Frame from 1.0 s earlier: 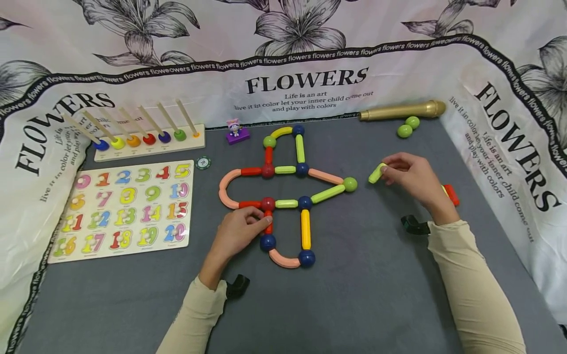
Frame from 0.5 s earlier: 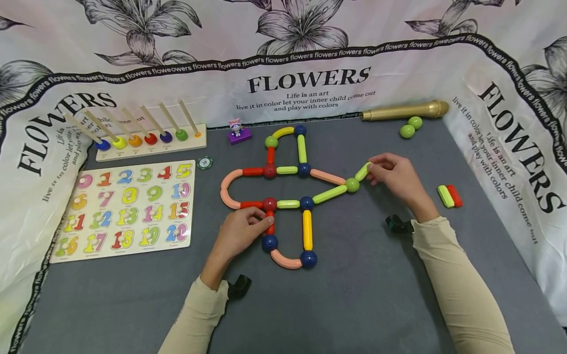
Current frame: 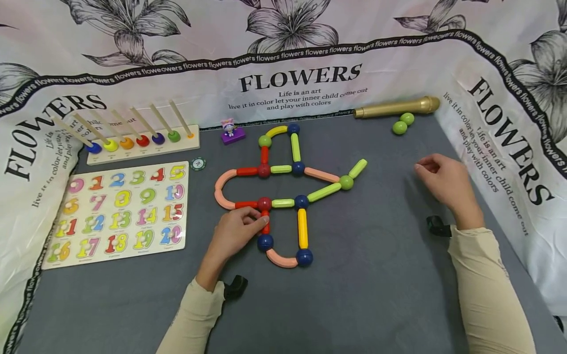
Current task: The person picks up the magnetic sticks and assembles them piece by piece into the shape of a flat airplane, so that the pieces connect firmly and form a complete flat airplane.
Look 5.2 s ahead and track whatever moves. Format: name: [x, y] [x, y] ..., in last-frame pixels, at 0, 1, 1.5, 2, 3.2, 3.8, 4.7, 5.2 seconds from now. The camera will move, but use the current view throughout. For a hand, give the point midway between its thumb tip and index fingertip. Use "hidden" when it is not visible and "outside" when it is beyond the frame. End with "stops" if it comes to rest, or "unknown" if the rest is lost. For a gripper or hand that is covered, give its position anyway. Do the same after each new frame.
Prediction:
short light green magnetic stick: [419, 189] [380, 182] [364, 181] stops
green magnetic ball: [400, 128] [400, 128] [400, 128] [400, 128] [369, 154] [365, 160] stops
green magnetic ball: [408, 119] [408, 119] [408, 119] [408, 119] [408, 119] [408, 119] [403, 131] [399, 147]
right hand: [417, 166] [390, 178] [376, 174] [403, 132] [368, 153] [384, 137] [406, 128] [401, 147]

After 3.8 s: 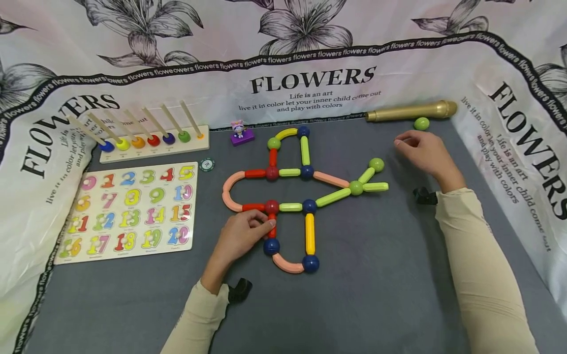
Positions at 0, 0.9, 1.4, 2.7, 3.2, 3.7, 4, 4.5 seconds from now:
green magnetic ball: [422, 124] [418, 136] [413, 153] [394, 195] stops
short red magnetic stick: hidden hidden hidden [462, 197] [421, 182] [392, 179] [387, 180] [385, 180]
right hand: [398, 142] [421, 133] [415, 152] [466, 196] [422, 181] [393, 178] [388, 179] [387, 179]

